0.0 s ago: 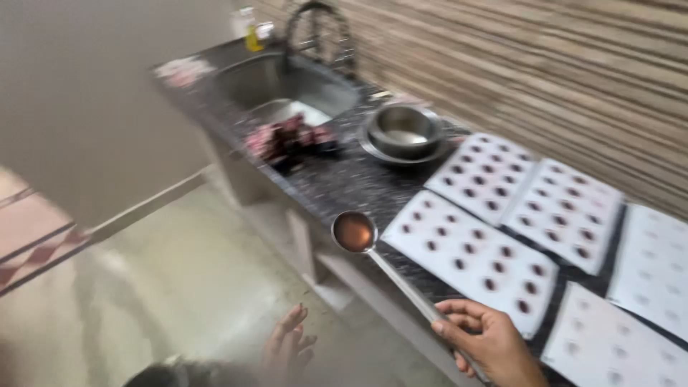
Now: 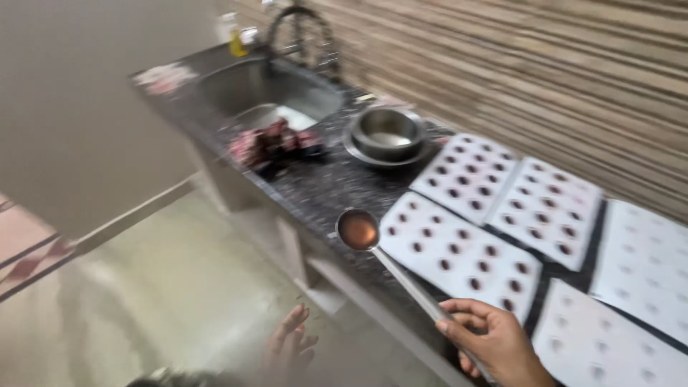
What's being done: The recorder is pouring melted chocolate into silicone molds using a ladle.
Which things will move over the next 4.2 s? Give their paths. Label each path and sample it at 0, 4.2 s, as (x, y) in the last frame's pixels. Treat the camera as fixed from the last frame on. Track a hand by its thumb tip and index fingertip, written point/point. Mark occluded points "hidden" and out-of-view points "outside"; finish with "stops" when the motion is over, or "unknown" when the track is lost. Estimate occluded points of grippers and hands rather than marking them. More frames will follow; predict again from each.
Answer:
long-handled steel ladle: (401, 276) (628, 249)
right hand: (439, 320)/(445, 313) (640, 294)/(651, 287)

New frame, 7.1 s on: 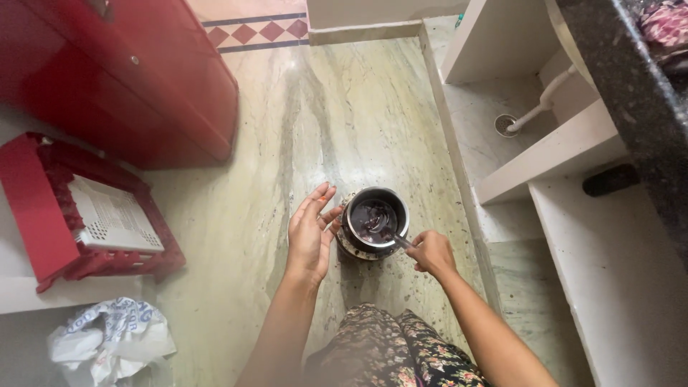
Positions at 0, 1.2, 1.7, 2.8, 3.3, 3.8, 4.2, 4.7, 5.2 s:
long-handled steel ladle: (401, 241) (432, 265) (611, 273) outside outside outside outside outside outside
left hand: (319, 200)/(326, 186) (379, 184)/(389, 171) (538, 176)/(552, 159) outside outside outside outside outside outside
right hand: (408, 251)/(414, 250) (451, 294)/(453, 286) (634, 338)/(632, 322) outside outside outside outside outside outside

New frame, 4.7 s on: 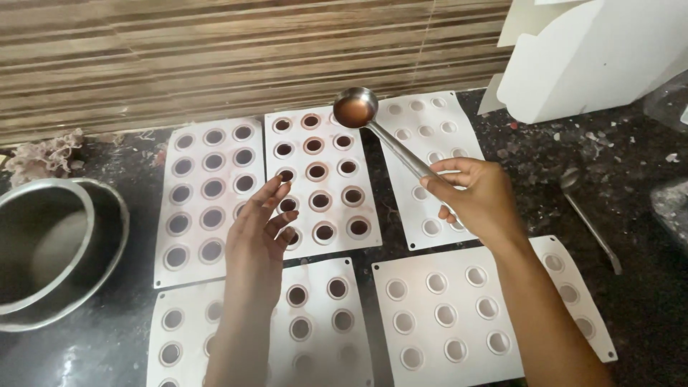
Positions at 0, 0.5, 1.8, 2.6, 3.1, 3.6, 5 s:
long-handled steel ladle: (400, 151) (393, 151) (392, 146) (386, 147) (377, 147) (386, 145) (396, 149)
left hand: (257, 201)/(277, 182) (252, 208)/(270, 188) (254, 216)/(269, 195) (250, 220)/(264, 200) (252, 232)/(252, 214) (266, 251)/(260, 253) (263, 257)/(260, 253)
right hand: (425, 182)/(430, 173) (416, 180)/(424, 169) (411, 173)/(420, 159) (406, 179)/(417, 160) (404, 186)/(408, 171) (416, 194)/(425, 176) (414, 186)/(424, 174)

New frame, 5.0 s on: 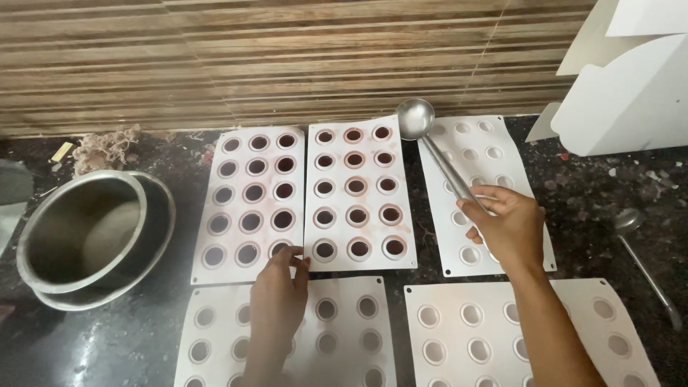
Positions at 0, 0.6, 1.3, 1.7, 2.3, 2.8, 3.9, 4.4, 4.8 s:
long-handled steel ladle: (444, 164) (443, 168) (430, 161) (423, 163) (415, 184) (260, 292) outside outside outside
left hand: (303, 260)/(300, 256) (301, 260)/(301, 254) (303, 254)/(301, 249) (299, 253)/(296, 250) (268, 291)/(263, 282) outside outside outside outside
right hand: (461, 204)/(471, 193) (459, 205)/(470, 193) (456, 207)/(465, 192) (452, 213)/(461, 196) (441, 232)/(447, 215) (312, 330)/(313, 305) outside outside outside

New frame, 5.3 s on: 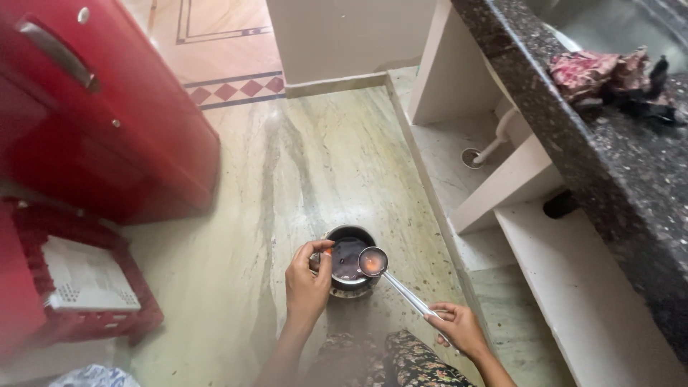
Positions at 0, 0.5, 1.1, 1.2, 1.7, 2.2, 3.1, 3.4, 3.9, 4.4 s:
long-handled steel ladle: (406, 293) (429, 300) outside outside outside outside outside outside outside outside
left hand: (326, 254)/(329, 244) (365, 252)/(367, 242) (658, 284)/(668, 275) outside outside outside outside outside stops
right hand: (428, 318)/(429, 311) (455, 333)/(455, 325) outside outside outside outside outside outside outside outside

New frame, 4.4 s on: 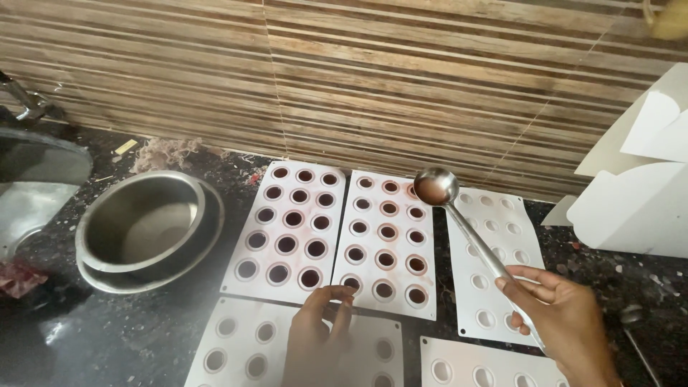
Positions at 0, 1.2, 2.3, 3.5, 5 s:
long-handled steel ladle: (478, 245) (469, 256) (415, 245) (413, 223) (407, 217)
left hand: (348, 305)/(351, 290) (347, 309)/(353, 290) (345, 303)/(347, 291) (337, 304)/(342, 289) (334, 308)/(339, 290)
right hand: (501, 279)/(507, 276) (486, 291)/(497, 287) (435, 279)/(445, 271) (432, 255)/(440, 245) (426, 253)/(437, 241)

